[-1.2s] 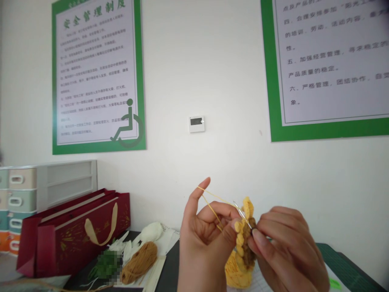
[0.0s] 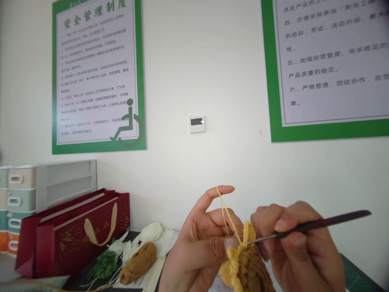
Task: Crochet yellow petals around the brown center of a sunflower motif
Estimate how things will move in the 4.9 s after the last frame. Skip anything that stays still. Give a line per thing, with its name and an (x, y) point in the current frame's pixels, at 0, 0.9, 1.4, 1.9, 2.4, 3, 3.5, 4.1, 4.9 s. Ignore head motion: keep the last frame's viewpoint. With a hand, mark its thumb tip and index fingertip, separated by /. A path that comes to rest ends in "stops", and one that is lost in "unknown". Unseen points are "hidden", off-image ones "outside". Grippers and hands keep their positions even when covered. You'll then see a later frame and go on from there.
crochet hook with dark handle: (307, 226) (287, 215) (276, 212) (259, 205) (254, 202) (276, 201) (280, 226) (272, 231) (278, 229)
yellow and brown crocheted sunflower: (249, 266) (243, 267) (251, 255) (242, 242) (275, 248) (265, 250) (262, 262) (264, 277) (269, 281)
left hand: (242, 248)/(231, 189) (241, 247)/(235, 200) (243, 228)/(213, 179) (236, 211)/(185, 170) (174, 193)/(186, 221) (252, 234)/(208, 171) (243, 231)/(213, 175) (250, 260)/(234, 195) (240, 252)/(253, 205)
right hand: (297, 233)/(284, 234) (283, 216)/(274, 231) (266, 212)/(261, 223) (250, 205)/(241, 210) (254, 196)/(251, 210) (266, 204)/(259, 214) (270, 236)/(258, 234) (262, 258)/(250, 252) (267, 253)/(257, 253)

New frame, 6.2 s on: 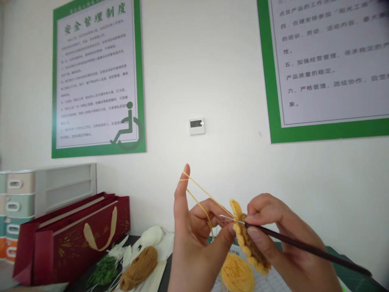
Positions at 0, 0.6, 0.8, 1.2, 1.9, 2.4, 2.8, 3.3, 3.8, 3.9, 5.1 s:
crochet hook with dark handle: (289, 241) (267, 251) (264, 258) (273, 249) (283, 253) (291, 233) (290, 224) (293, 208) (296, 214) (293, 215) (317, 244)
yellow and brown crocheted sunflower: (249, 238) (232, 209) (229, 206) (230, 192) (238, 203) (244, 215) (248, 217) (253, 229) (256, 235) (255, 235) (281, 266)
left hand: (240, 218)/(185, 170) (227, 210)/(182, 174) (229, 211)/(183, 178) (228, 205)/(185, 176) (245, 212)/(203, 179) (249, 219)/(197, 173) (252, 224)/(211, 178) (253, 226)/(207, 172) (257, 231)/(205, 172) (257, 231)/(203, 172) (264, 243)/(205, 173)
right hand: (251, 230)/(254, 231) (238, 228)/(242, 238) (240, 224)/(242, 240) (238, 223)/(241, 224) (250, 223)/(252, 227) (255, 227)/(262, 226) (267, 226)/(266, 224) (284, 211)/(279, 216) (283, 214)/(276, 217) (280, 215)/(274, 219) (292, 243)/(294, 237)

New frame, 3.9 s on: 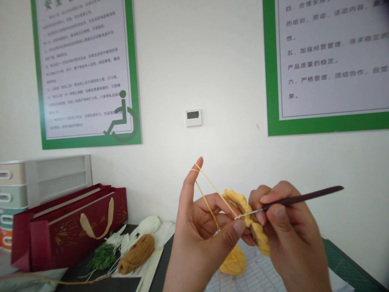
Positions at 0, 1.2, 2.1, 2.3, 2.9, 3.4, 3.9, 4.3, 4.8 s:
crochet hook with dark handle: (286, 202) (309, 227) (281, 191) (294, 191) (275, 238) (261, 248) (277, 213) (271, 196) (276, 195)
yellow and brown crocheted sunflower: (248, 221) (272, 249) (245, 225) (250, 222) (235, 204) (226, 199) (226, 190) (224, 188) (226, 194)
left hand: (249, 217)/(197, 162) (256, 228)/(199, 162) (231, 204)/(216, 167) (234, 205)/(225, 171) (227, 197)/(201, 170) (224, 197)/(199, 177) (220, 197)/(196, 177) (224, 195)/(197, 173) (222, 196)/(177, 166)
right hand: (273, 202)/(267, 206) (284, 228)/(286, 221) (259, 194)/(255, 196) (264, 194)/(259, 195) (247, 225)/(247, 217) (236, 218)/(229, 216) (248, 204)/(248, 204) (255, 191)/(253, 194) (256, 192)/(255, 196)

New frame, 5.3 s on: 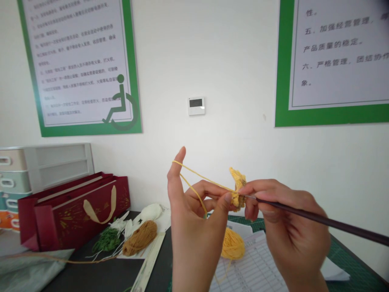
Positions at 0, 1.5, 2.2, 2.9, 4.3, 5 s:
crochet hook with dark handle: (310, 216) (280, 232) (273, 243) (273, 246) (274, 234) (282, 190)
yellow and brown crocheted sunflower: (238, 189) (234, 204) (238, 202) (245, 200) (240, 197) (245, 211)
left hand: (231, 189)/(184, 151) (202, 177)/(201, 187) (214, 177)/(215, 171) (241, 190)/(218, 157) (239, 185)/(211, 157) (242, 190)/(227, 163)
right hand: (257, 203)/(256, 199) (242, 199)/(237, 204) (248, 200)/(236, 208) (249, 204)/(250, 210) (250, 205)/(250, 205) (264, 179)/(263, 197)

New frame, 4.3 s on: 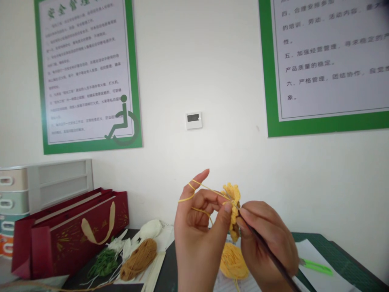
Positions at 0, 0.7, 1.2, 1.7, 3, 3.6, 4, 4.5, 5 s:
crochet hook with dark handle: (264, 246) (270, 203) (302, 248) (297, 254) (301, 231) (280, 209) (292, 213) (300, 200) (258, 247)
yellow and brown crocheted sunflower: (233, 211) (238, 224) (263, 239) (262, 242) (257, 244) (253, 250) (246, 244) (246, 216) (223, 198)
left hand: (233, 200)/(207, 173) (234, 205)/(221, 180) (262, 226)/(249, 188) (259, 231)/(249, 191) (257, 222)/(243, 196) (248, 219)/(212, 174) (237, 215)/(213, 181) (232, 207)/(231, 185) (224, 199)/(205, 184)
right hand: (244, 219)/(242, 218) (253, 193)/(255, 211) (274, 234)/(274, 232) (272, 243)/(279, 242) (263, 217)/(261, 222) (275, 217)/(268, 214) (273, 218)/(268, 215) (266, 198)/(259, 198) (232, 223)/(224, 216)

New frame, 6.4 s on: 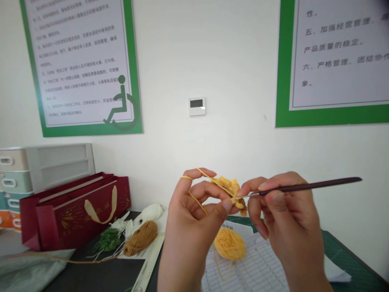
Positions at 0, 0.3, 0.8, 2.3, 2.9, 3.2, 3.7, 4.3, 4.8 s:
crochet hook with dark handle: (295, 187) (318, 206) (306, 209) (284, 200) (325, 200) (283, 189) (284, 196) (323, 201) (296, 221)
yellow and brown crocheted sunflower: (232, 195) (232, 194) (229, 187) (239, 202) (253, 216) (247, 210) (249, 212) (257, 225) (245, 207)
left hand: (239, 196)/(214, 176) (236, 197)/(215, 177) (242, 193)/(210, 173) (240, 191)/(215, 164) (248, 208)/(236, 171) (249, 204)/(233, 170) (256, 206)/(217, 158) (253, 221)/(240, 169) (248, 202)/(230, 164)
right hand: (271, 189)/(266, 192) (270, 201)/(265, 202) (268, 198)/(264, 198) (257, 197)/(260, 202) (302, 199)/(296, 199) (272, 187)/(266, 200) (273, 190)/(271, 203) (298, 202)/(292, 204) (251, 205)/(258, 209)

